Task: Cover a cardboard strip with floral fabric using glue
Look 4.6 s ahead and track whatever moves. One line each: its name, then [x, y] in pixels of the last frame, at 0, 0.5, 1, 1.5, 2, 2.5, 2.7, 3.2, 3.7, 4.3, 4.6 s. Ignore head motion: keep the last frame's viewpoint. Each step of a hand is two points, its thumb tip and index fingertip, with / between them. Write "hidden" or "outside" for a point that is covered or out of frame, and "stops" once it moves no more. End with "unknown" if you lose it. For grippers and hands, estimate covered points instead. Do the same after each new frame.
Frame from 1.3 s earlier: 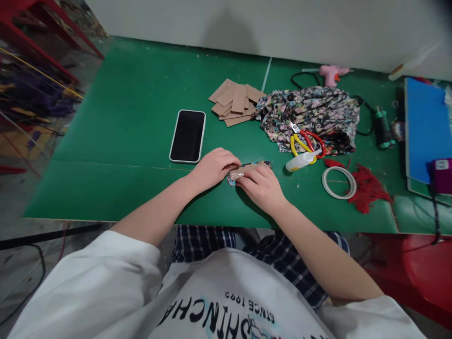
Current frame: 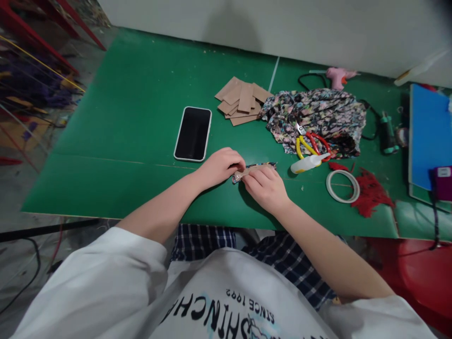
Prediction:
left hand: [241, 166]/[244, 172] [239, 167]/[242, 172] [237, 167]/[241, 172] [238, 175]/[245, 171] [240, 180]/[247, 170] [237, 179]/[245, 171] [238, 179]/[246, 170] [238, 179]/[245, 172] [238, 178]/[245, 171] [230, 176]/[244, 171] [227, 176]/[244, 171]

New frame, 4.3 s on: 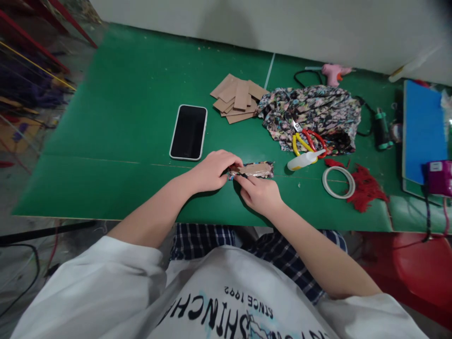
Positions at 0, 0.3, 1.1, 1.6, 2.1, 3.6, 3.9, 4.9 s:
left hand: [227, 174]/[241, 169] [223, 174]/[241, 169] [224, 176]/[243, 174] [235, 197]/[244, 184] [239, 175]/[243, 165] [248, 175]/[251, 170] [248, 175]/[249, 172] [247, 175]/[247, 174]
right hand: [244, 186]/[235, 177] [243, 186]/[235, 176] [253, 189]/[244, 179] [254, 180]/[253, 174] [252, 179]/[252, 176] [259, 175]/[256, 171] [254, 185]/[250, 178] [253, 185]/[249, 177]

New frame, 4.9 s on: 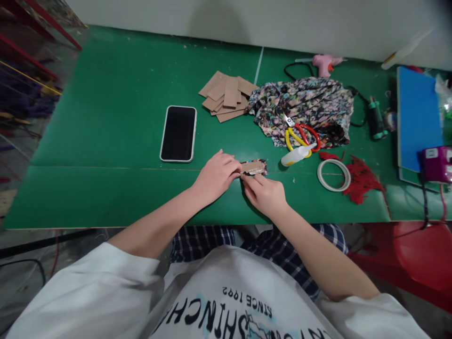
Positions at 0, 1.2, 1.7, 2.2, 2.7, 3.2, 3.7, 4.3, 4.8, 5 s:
left hand: [240, 173]/[240, 173] [239, 174]/[239, 174] [245, 174]/[249, 168] [253, 179]/[260, 168] [261, 179]/[255, 177] [261, 177]/[257, 176] [256, 182]/[256, 163] [255, 179]/[257, 168] [255, 176]/[255, 172] [254, 174]/[254, 173]
right hand: [247, 184]/[242, 176] [258, 180]/[260, 174] [269, 177]/[271, 171] [267, 174]/[268, 176] [268, 176]/[267, 177] [265, 180]/[262, 176] [264, 177]/[261, 175] [264, 178]/[258, 174] [261, 180]/[257, 175] [262, 179]/[257, 178]

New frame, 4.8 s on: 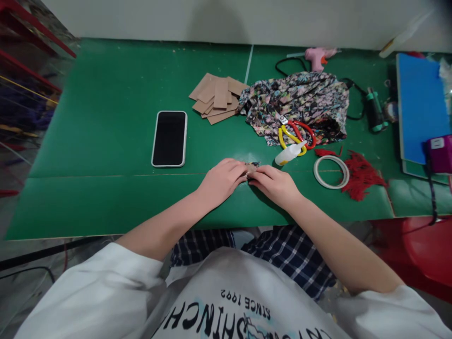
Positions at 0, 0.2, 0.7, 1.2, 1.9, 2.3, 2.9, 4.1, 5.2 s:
right hand: [254, 181]/[251, 176] [255, 180]/[251, 179] [253, 178]/[252, 176] [253, 177]/[252, 176] [261, 178]/[259, 176] [260, 173]/[259, 172] [259, 171]/[260, 173] [258, 182]/[252, 177] [258, 179]/[254, 176]

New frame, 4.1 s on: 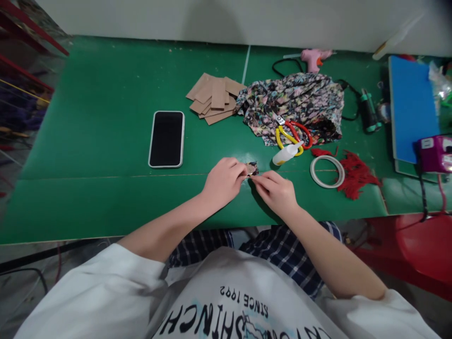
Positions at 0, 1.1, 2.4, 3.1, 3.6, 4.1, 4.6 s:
left hand: [244, 174]/[244, 177] [244, 175]/[244, 177] [243, 173]/[245, 175] [242, 171]/[245, 174] [243, 172]/[245, 174] [235, 168]/[241, 164] [210, 186]/[206, 188]
right hand: [256, 182]/[250, 177] [256, 179]/[252, 176] [250, 181]/[246, 177] [250, 179]/[245, 177] [249, 182]/[244, 179] [285, 177]/[288, 179] [323, 159]/[316, 160]

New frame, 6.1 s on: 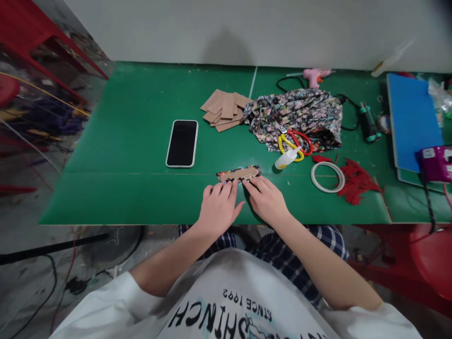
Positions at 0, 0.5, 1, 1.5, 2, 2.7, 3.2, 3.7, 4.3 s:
left hand: [242, 201]/[239, 182] [246, 204]/[242, 184] [236, 190]/[230, 173] [230, 183]/[233, 167] [229, 173]/[236, 161] [228, 192]/[232, 174] [230, 194]/[234, 178] [231, 184]/[235, 170] [235, 178]/[238, 166]
right hand: [252, 192]/[244, 181] [249, 186]/[243, 182] [243, 180]/[238, 163] [248, 185]/[239, 167] [251, 177]/[240, 162] [276, 183]/[270, 178] [247, 192]/[238, 179] [252, 186]/[242, 171] [252, 184]/[243, 169]

